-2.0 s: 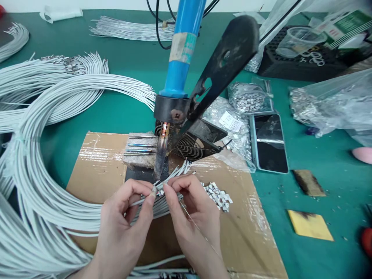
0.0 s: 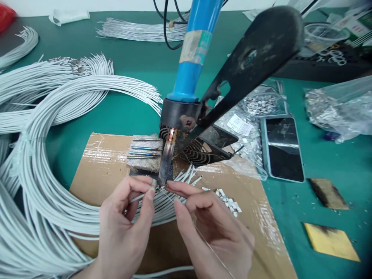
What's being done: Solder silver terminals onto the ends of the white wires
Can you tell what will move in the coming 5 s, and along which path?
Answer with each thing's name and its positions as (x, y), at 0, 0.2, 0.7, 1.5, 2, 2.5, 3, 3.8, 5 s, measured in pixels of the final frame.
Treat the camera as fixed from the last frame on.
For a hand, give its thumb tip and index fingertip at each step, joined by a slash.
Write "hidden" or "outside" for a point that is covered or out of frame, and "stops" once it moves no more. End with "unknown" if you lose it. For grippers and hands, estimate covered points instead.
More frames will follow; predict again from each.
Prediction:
white wire: (137, 198) (137, 199) (136, 199) (137, 199) (137, 200) (138, 200) (137, 199) (137, 199) (139, 207)
silver terminal: (162, 188) (162, 188) (161, 187) (162, 188) (162, 188) (163, 189) (162, 188) (162, 189) (164, 196)
left hand: (152, 188)/(153, 197) (152, 188)/(151, 196) (151, 188)/(153, 197) (152, 189)/(153, 198) (150, 189)/(153, 197) (151, 191)/(154, 200) (150, 189)/(154, 195) (151, 190)/(154, 196) (153, 197)/(155, 204)
right hand: (176, 197)/(183, 220) (176, 198)/(182, 219) (177, 198)/(181, 218) (177, 197)/(181, 218) (176, 198)/(179, 217) (173, 199)/(177, 215) (172, 198)/(176, 213) (172, 198)/(175, 210) (186, 192)/(183, 196)

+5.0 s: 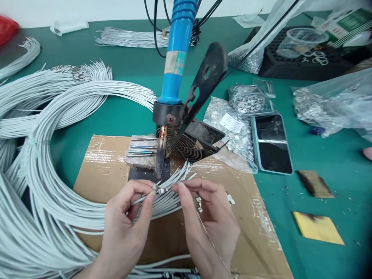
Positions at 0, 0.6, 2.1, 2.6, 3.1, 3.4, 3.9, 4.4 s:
thin solder wire: (205, 229) outside outside outside outside outside outside outside
white wire: (139, 201) (155, 246) (172, 277) (172, 277) (172, 277) (172, 277) hidden hidden
silver terminal: (162, 191) (172, 227) (200, 259) (200, 259) (200, 259) (200, 259) hidden hidden
white wire: hidden hidden (123, 227) outside (145, 255) (145, 255) (142, 266) (142, 258)
silver terminal: hidden hidden hidden (205, 211) (216, 216) (206, 243) (169, 264) (174, 257)
left hand: (151, 191)/(153, 197) (168, 238)/(162, 245) (120, 227)/(122, 231) outside (170, 252)/(162, 243) (162, 246)/(159, 248) (168, 261)/(159, 266) (161, 253)/(161, 264)
right hand: (182, 185)/(179, 189) (182, 219)/(182, 245) (210, 220)/(207, 217) (210, 216)/(205, 216) (218, 221)/(215, 216) (206, 243)/(202, 243) (168, 259)/(159, 254) (178, 255)/(164, 254)

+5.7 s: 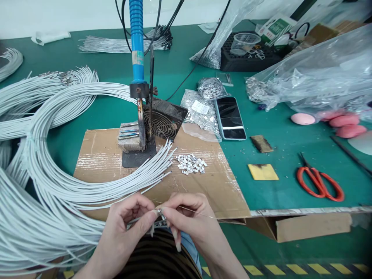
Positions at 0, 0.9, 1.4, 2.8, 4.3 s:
thin solder wire: (195, 212) (193, 217) (190, 230) (189, 201) (192, 198)
white wire: (139, 219) (141, 214) (140, 211) (138, 201) (140, 200)
silver terminal: (160, 212) (159, 203) (155, 201) (156, 194) (159, 194)
left hand: (158, 208)/(155, 220) (156, 199)/(155, 222) (156, 195)/(152, 207) (155, 187)/(151, 198) (161, 194)/(154, 199)
right hand: (155, 215)/(157, 217) (161, 203)/(155, 207) (161, 205)/(150, 204) (157, 193)/(151, 193) (160, 192)/(156, 185)

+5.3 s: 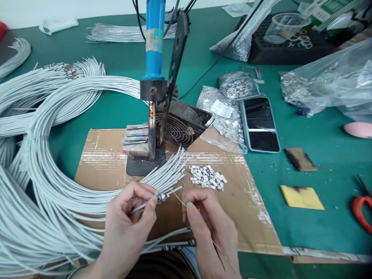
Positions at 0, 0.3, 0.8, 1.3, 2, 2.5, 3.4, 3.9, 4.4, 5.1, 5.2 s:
thin solder wire: (209, 236) (194, 223) (190, 212) (193, 210) (194, 200) (194, 197) stops
white wire: (139, 207) (136, 198) (137, 190) (137, 188) (135, 178) (134, 176) stops
silver terminal: (162, 197) (158, 186) (157, 177) (157, 175) (154, 165) stops
left hand: (155, 197)/(153, 206) (153, 186)/(149, 194) (153, 180)/(150, 188) (152, 177)/(150, 185) (148, 166)/(146, 171) (152, 166)/(148, 169) (151, 166)/(148, 169) (150, 163)/(147, 167) (148, 164)/(147, 169) (151, 166)/(147, 170) (151, 166)/(147, 170)
right hand: (190, 198)/(183, 210) (175, 194)/(175, 208) (171, 187)/(173, 200) (172, 184)/(172, 197) (168, 173)/(170, 186) (168, 169)/(171, 183) (167, 169)/(170, 182) stops

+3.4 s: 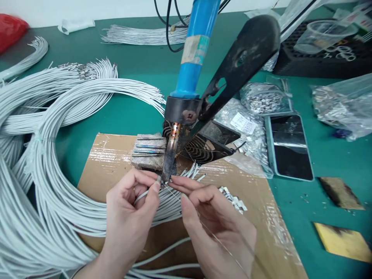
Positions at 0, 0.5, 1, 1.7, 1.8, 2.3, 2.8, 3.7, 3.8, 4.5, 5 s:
left hand: (163, 186)/(159, 190) (161, 182)/(159, 188) (158, 183)/(158, 190) (162, 186)/(159, 192) (162, 186)/(159, 192) (162, 184)/(158, 192) (161, 186)/(160, 193) (157, 184)/(159, 193) (159, 185)/(160, 194) (155, 184)/(157, 193) (157, 182)/(159, 191)

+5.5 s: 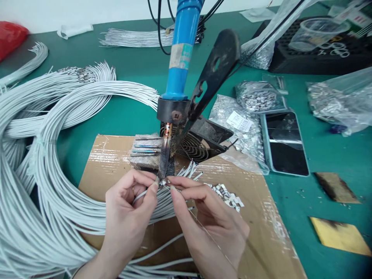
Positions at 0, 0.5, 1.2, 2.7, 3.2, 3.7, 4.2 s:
thin solder wire: (206, 231) (204, 231) (213, 244) (223, 278) (221, 276) (313, 270) outside
white wire: (140, 195) (139, 196) (148, 217) (153, 249) (153, 249) (178, 256) (178, 256)
silver terminal: (163, 183) (163, 182) (172, 213) (176, 242) (176, 243) (219, 268) (219, 268)
left hand: (155, 183)/(156, 191) (157, 183)/(154, 189) (172, 216)/(163, 221) (181, 248)/(165, 252) (182, 250)/(164, 254) (145, 238)/(149, 230) (127, 229)/(133, 229)
right hand: (173, 189)/(174, 203) (172, 190)/(173, 203) (175, 198)/(176, 218) (176, 223)/(180, 250) (175, 225)/(178, 251) (333, 237)/(254, 225) (224, 212)/(214, 212)

